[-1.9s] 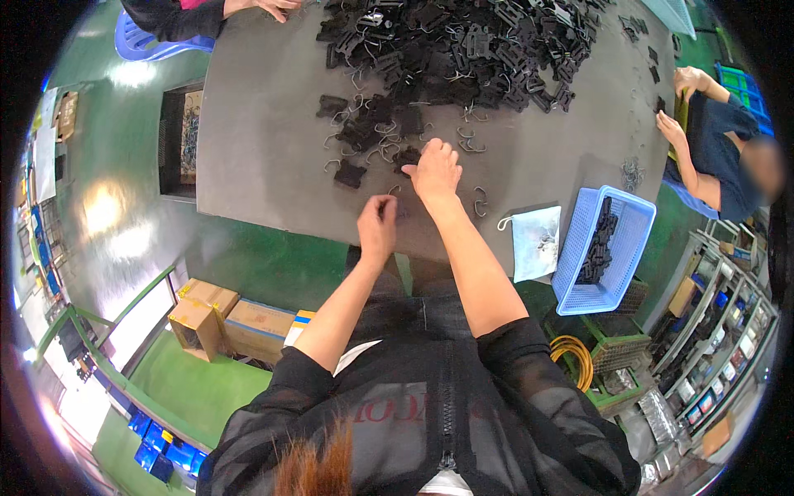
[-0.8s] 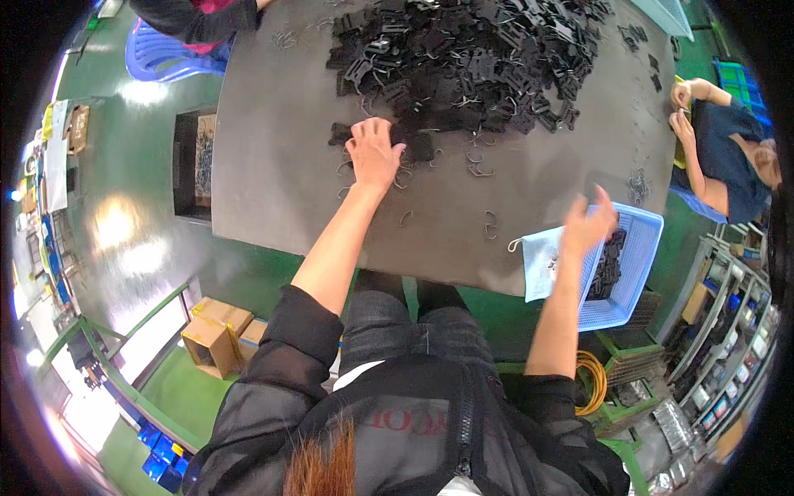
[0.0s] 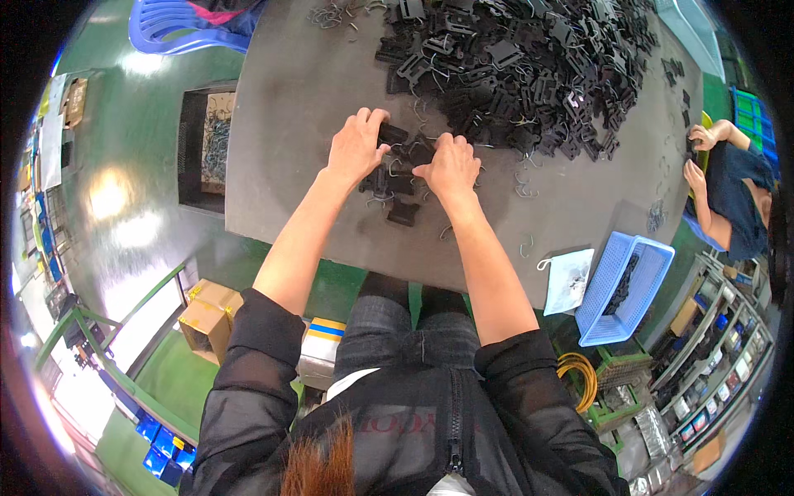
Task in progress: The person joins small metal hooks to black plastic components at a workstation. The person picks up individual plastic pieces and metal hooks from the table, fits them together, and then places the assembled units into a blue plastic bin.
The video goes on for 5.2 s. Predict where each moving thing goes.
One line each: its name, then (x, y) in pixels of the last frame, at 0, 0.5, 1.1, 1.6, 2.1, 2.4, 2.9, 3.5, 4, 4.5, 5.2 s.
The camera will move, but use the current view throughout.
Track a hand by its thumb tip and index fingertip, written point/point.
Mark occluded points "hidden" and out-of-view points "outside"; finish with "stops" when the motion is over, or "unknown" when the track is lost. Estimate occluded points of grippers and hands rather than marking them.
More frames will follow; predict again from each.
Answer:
stack of black plastic pieces: (390, 133) (351, 137) (333, 185) (320, 203) (330, 187) (327, 191) (325, 212) (529, 251) (612, 298) hidden hidden
black plastic piece: (403, 212) (403, 212) (403, 212) (403, 212) (403, 212) (403, 212) (403, 212) (567, 249) hidden hidden hidden
black plastic piece: hidden hidden hidden hidden (402, 181) (407, 181) (420, 183) hidden hidden hidden hidden
bunch of small metal hooks: hidden hidden hidden hidden hidden (396, 166) (396, 166) (396, 166) (396, 166) (396, 166) (345, 164)
left hand: (389, 145)/(383, 121) (358, 140)/(359, 132) (315, 157)/(341, 158) (309, 182)/(320, 180) (310, 166)/(332, 161) (313, 173)/(324, 169) (308, 193)/(319, 189) (503, 209)/(512, 215) (611, 294)/(626, 279) (500, 191)/(506, 161) (440, 174)/(439, 140)
right hand: (423, 169)/(442, 143) (429, 167)/(445, 154) (382, 167)/(391, 146) (377, 180)/(385, 163) (396, 183)/(408, 160) (413, 195)/(424, 178) (419, 196)/(432, 182) (550, 241)/(556, 235) (617, 294)/(609, 282) (615, 298)/(619, 299) (634, 271)/(646, 267)

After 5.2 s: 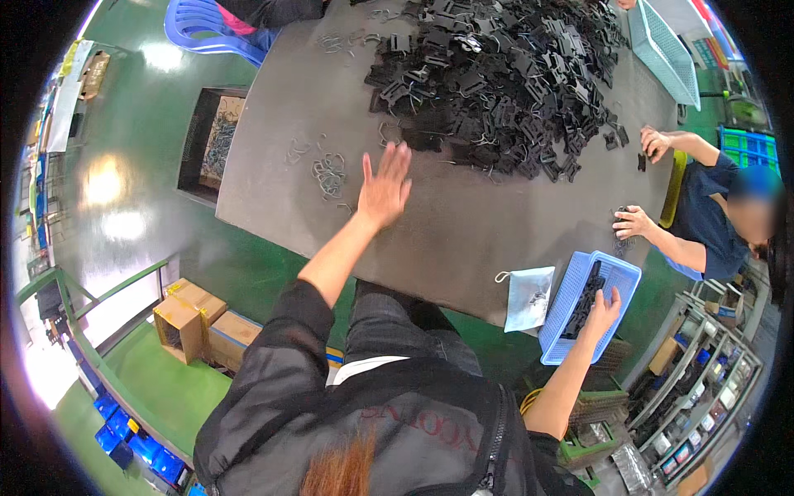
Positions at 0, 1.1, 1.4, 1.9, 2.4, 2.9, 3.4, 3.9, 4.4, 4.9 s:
bunch of small metal hooks: (329, 174) (216, 145) hidden hidden hidden hidden hidden hidden hidden hidden
left hand: (410, 188)/(411, 156) (281, 152)/(282, 126) (259, 164)/(256, 140) (238, 156)/(233, 133) (427, 131)/(432, 109) (437, 168)/(449, 147) (408, 193)/(408, 192) (389, 120)/(395, 112) (410, 139)/(408, 137) (406, 142)/(410, 138)
right hand: (598, 290)/(612, 287) (535, 288)/(547, 279) (515, 276)/(526, 266) (494, 284)/(502, 277) (465, 151)/(468, 137) (456, 171)/(458, 149) (505, 164)/(506, 155) (466, 162)/(471, 155) (427, 194)/(436, 188) (438, 197)/(442, 196)

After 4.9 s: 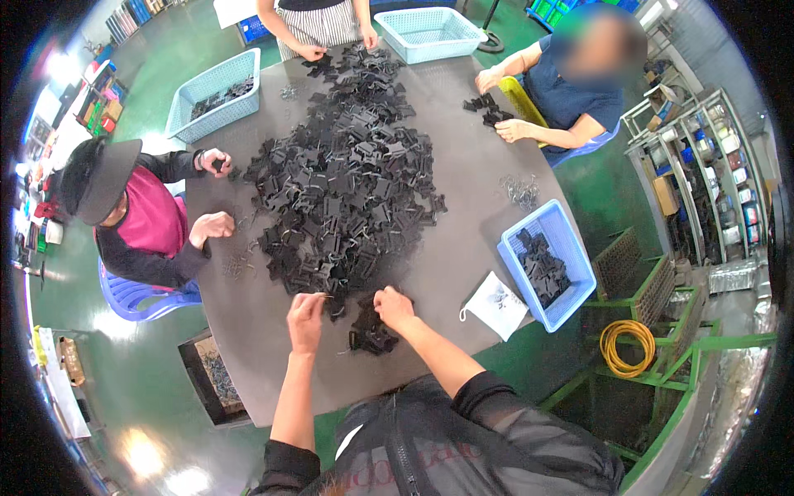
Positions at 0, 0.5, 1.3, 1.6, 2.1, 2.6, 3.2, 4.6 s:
left hand: (321, 300)/(321, 296) (326, 310)/(326, 308) (338, 327)/(337, 318) (323, 296)/(321, 290) (320, 307)/(316, 304) (311, 307)/(305, 299) (293, 305)/(290, 303) (299, 302)/(300, 302)
right hand: (377, 307)/(379, 304) (401, 298)/(408, 291) (387, 297)/(389, 300) (385, 312)/(387, 312) (367, 304)/(369, 300) (322, 271)/(324, 265) (339, 268)/(339, 266) (356, 306)/(358, 305)

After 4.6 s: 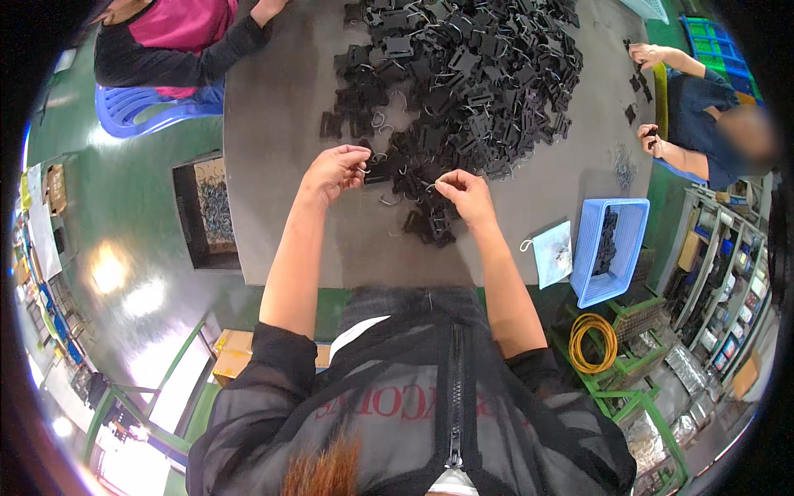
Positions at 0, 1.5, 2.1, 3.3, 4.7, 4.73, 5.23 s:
stack of black plastic pieces: hidden (352, 168) (352, 168) (338, 172) (599, 250) (599, 248) hidden
left hand: (367, 153)/(366, 153) (342, 172)/(343, 166) (339, 132)/(317, 123) (338, 174)/(342, 175) (422, 170)/(414, 162) (426, 167)/(418, 159) (399, 164)/(403, 164)
right hand: (436, 185)/(437, 185) (396, 138)/(397, 130) (372, 136)/(371, 112) (355, 180)/(370, 151) (607, 244)/(600, 244) (605, 244)/(601, 246) (448, 179)/(447, 174)

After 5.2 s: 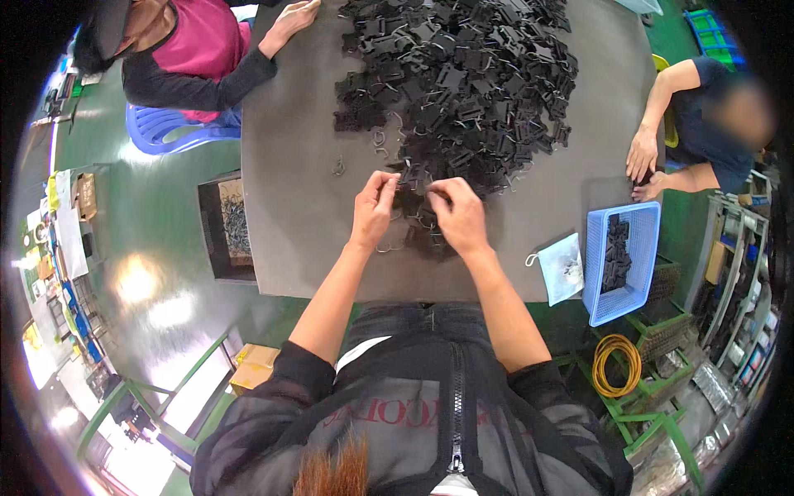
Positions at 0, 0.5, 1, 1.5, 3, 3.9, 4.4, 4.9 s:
stack of black plastic pieces: hidden hidden hidden hidden hidden (444, 190) (409, 197) (423, 197)
left hand: (392, 180)/(397, 181) (373, 193)/(382, 196) (403, 141)/(395, 140) (363, 170)/(364, 162) (360, 173)/(357, 170) (376, 194)/(355, 179) (378, 195)/(359, 177) (372, 190)/(361, 187)
right hand: (438, 193)/(438, 188) (411, 206)/(418, 202) (426, 210)/(433, 208) (419, 215)/(422, 210) (396, 188)/(412, 170) (431, 204)/(445, 192) (407, 212)/(422, 187) (413, 198)/(416, 190)

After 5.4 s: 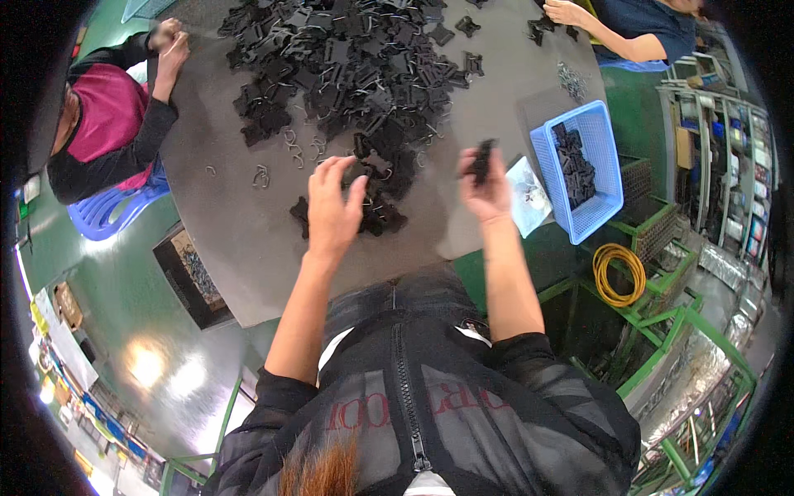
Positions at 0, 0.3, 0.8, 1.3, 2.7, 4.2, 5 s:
stack of black plastic pieces: (481, 161) (591, 186) hidden hidden hidden hidden hidden
black plastic piece: (301, 213) (313, 209) (309, 208) (314, 222) (543, 164) hidden hidden
left hand: (359, 182)/(349, 162) (314, 209)/(306, 196) (318, 214)/(295, 204) (326, 227)/(306, 217) (366, 166)/(357, 161) (316, 189)/(317, 178) (303, 182)/(305, 174)
right hand: (497, 153)/(480, 151) (601, 175)/(592, 170) (345, 185)/(348, 163) (366, 186)/(381, 163) (564, 154)/(548, 145) (337, 178)/(340, 173) (359, 146)/(365, 136)

